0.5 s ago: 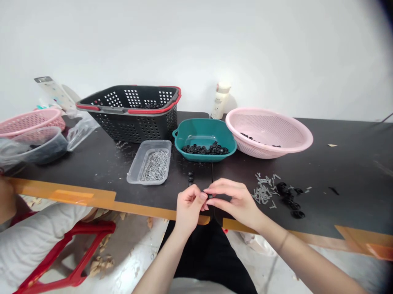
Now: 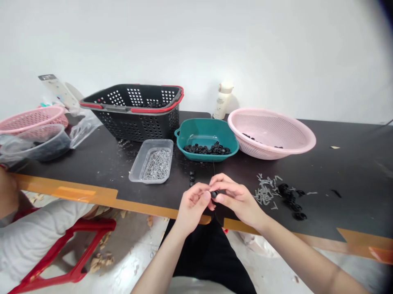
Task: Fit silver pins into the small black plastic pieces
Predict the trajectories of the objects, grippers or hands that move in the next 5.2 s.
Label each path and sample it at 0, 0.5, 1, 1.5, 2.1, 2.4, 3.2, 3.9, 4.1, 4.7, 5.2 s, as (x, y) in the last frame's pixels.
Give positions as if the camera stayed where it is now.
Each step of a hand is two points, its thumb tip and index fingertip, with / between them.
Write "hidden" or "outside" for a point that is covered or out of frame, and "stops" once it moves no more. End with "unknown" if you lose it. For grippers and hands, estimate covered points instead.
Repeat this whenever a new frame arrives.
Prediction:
left hand: (210, 192)/(213, 197) (211, 189)/(213, 191) (212, 191)/(211, 189) (206, 190)/(210, 188) (208, 193)/(209, 188) (209, 192)/(209, 188) (209, 193)/(211, 196) (209, 192)/(208, 199) (210, 193)/(209, 198) (215, 196)/(212, 195) (217, 199)/(214, 193)
right hand: (215, 197)/(209, 194) (216, 195)/(206, 191) (218, 195)/(211, 190) (221, 193)/(215, 185) (220, 193)/(211, 188) (218, 195)/(210, 190) (216, 197)/(210, 193) (220, 197)/(212, 194) (219, 198)/(213, 197) (221, 197)/(215, 193) (222, 196)/(217, 196)

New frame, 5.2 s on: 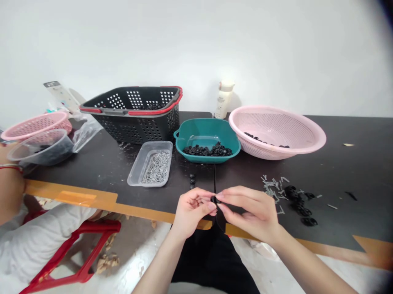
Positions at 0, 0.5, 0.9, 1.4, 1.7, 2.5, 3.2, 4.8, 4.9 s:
small black plastic piece with pin: (214, 200) (213, 201) (217, 203) (217, 203) (219, 206) (215, 201) (215, 201) (195, 192) (195, 192)
round black plastic cap: (216, 200) (215, 201) (219, 203) (219, 202) (220, 206) (216, 201) (217, 201) (195, 192) (195, 192)
left hand: (217, 204)/(214, 197) (217, 207)/(211, 203) (221, 208)/(217, 203) (219, 206)/(221, 195) (220, 208)/(225, 200) (222, 204)/(221, 193) (220, 205)/(221, 197) (233, 125)/(228, 128) (235, 120)/(229, 126)
right hand: (222, 202)/(216, 202) (221, 206)/(215, 206) (219, 205)/(218, 199) (221, 203)/(216, 206) (222, 209)/(225, 213) (216, 197)/(218, 208) (217, 199)/(221, 207) (340, 199)/(336, 199) (335, 201)/(332, 201)

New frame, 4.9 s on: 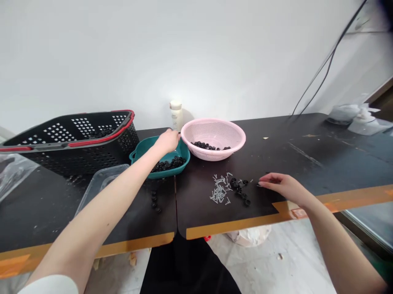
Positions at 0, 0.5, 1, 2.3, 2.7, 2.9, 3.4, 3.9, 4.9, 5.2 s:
small black plastic piece: hidden (175, 204) (164, 206) (153, 205) (160, 204) (162, 207) (164, 208) (167, 209) (166, 212) (164, 214)
silver pin: (260, 185) (209, 200) (164, 208) (155, 205) (163, 203) (164, 205) hidden hidden hidden hidden
round black plastic cap: hidden hidden hidden (246, 183) (227, 181) (189, 201) (168, 209) (169, 208) (168, 211) (166, 212)
left hand: (181, 136)/(179, 141) (175, 204)/(179, 200) (161, 206)/(164, 202) (147, 202)/(157, 200) (160, 205)/(160, 200) (163, 209)/(161, 205) (166, 212)/(164, 207) (168, 213)/(166, 208) (170, 216)/(165, 213) (171, 217)/(161, 213)
right hand: (260, 182)/(260, 183) (211, 201)/(213, 200) (169, 212)/(168, 210) (249, 184)/(246, 178) (227, 185)/(223, 179) (189, 205)/(186, 192) (171, 215)/(166, 206) (170, 215)/(170, 205) (170, 214)/(167, 209) (168, 217)/(166, 209)

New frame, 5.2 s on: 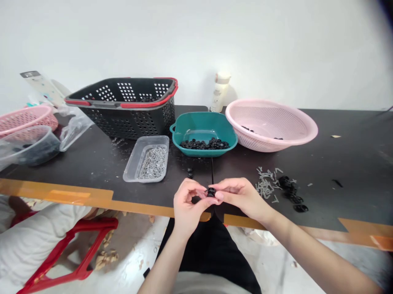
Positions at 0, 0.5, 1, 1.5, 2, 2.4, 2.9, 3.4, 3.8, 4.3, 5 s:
small black plastic piece: (210, 193) (211, 192) (212, 193) (214, 193) (218, 197) (217, 201) (215, 196) (220, 201) stops
round black plastic cap: (212, 192) (214, 193) (213, 193) (215, 193) (220, 197) (219, 201) (217, 196) (221, 201) stops
left hand: (217, 198)/(206, 191) (222, 201)/(213, 188) (219, 195)/(217, 187) (220, 196)/(217, 187) (222, 198)/(222, 192) (227, 203)/(223, 197) (223, 197)/(218, 192) (228, 203)/(221, 199) (228, 199)/(223, 194) (227, 205)/(223, 195) (220, 203)/(224, 194)
right hand: (215, 197)/(211, 189) (217, 193)/(210, 188) (217, 195)/(215, 194) (217, 193)/(216, 192) (220, 199)/(216, 203) (220, 204)/(218, 208) (217, 196)/(209, 194) (220, 199)/(220, 207) (224, 193)/(215, 202) (224, 198)/(213, 206) (223, 197)/(220, 206)

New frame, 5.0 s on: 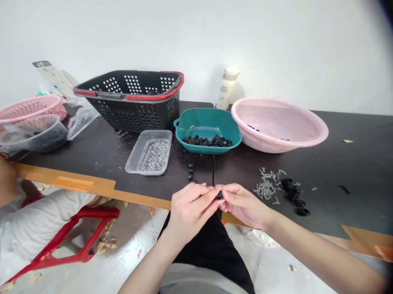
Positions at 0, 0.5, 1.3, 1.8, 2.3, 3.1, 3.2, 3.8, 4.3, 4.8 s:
small black plastic piece: (219, 195) (208, 190) (193, 183) (193, 183) hidden hidden hidden hidden hidden hidden
round black plastic cap: (220, 195) (208, 190) (193, 183) (193, 183) hidden hidden hidden hidden hidden hidden
small black plastic piece: hidden hidden hidden hidden (221, 191) (210, 198) (211, 200) (209, 199) (209, 190) (207, 189)
silver pin: (314, 189) (314, 189) (314, 189) hidden hidden (216, 200) (216, 202) (214, 195) (213, 191) (212, 190)
left hand: (219, 199)/(223, 191) (202, 201)/(201, 192) (210, 138)/(208, 134) (212, 135)/(210, 131) (228, 199)/(222, 188) (219, 207)/(210, 198) (220, 208)/(210, 199) (214, 200)/(209, 200) (209, 188)/(210, 185) (206, 186)/(209, 184)
right hand: (222, 193)/(218, 202) (208, 190)/(204, 192) (224, 191)/(214, 183) (310, 177)/(305, 174) (311, 187)/(316, 189) (222, 201)/(232, 209) (224, 202)/(233, 212) (218, 201)/(217, 208) (299, 176)/(296, 172) (289, 180)/(283, 176)

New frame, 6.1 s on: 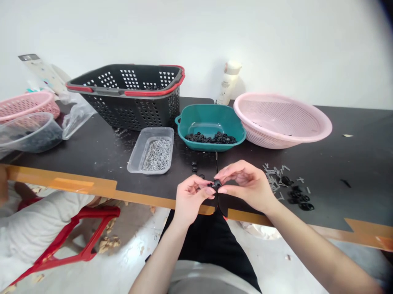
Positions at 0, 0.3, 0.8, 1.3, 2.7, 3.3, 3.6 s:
round black plastic cap: (217, 184) (215, 185) (210, 189) (216, 187) (216, 191) stops
left hand: (215, 188)/(210, 186) (217, 187)/(208, 189) (224, 201)/(202, 200) (222, 199)/(207, 179) (219, 193)/(218, 178) (222, 193)/(219, 187) (221, 192)/(217, 186)
right hand: (219, 194)/(223, 178) (216, 195)/(222, 183) (213, 199)/(213, 183) (220, 190)/(218, 177) (219, 197)/(218, 185) (218, 191)/(222, 194) (216, 188)/(218, 188)

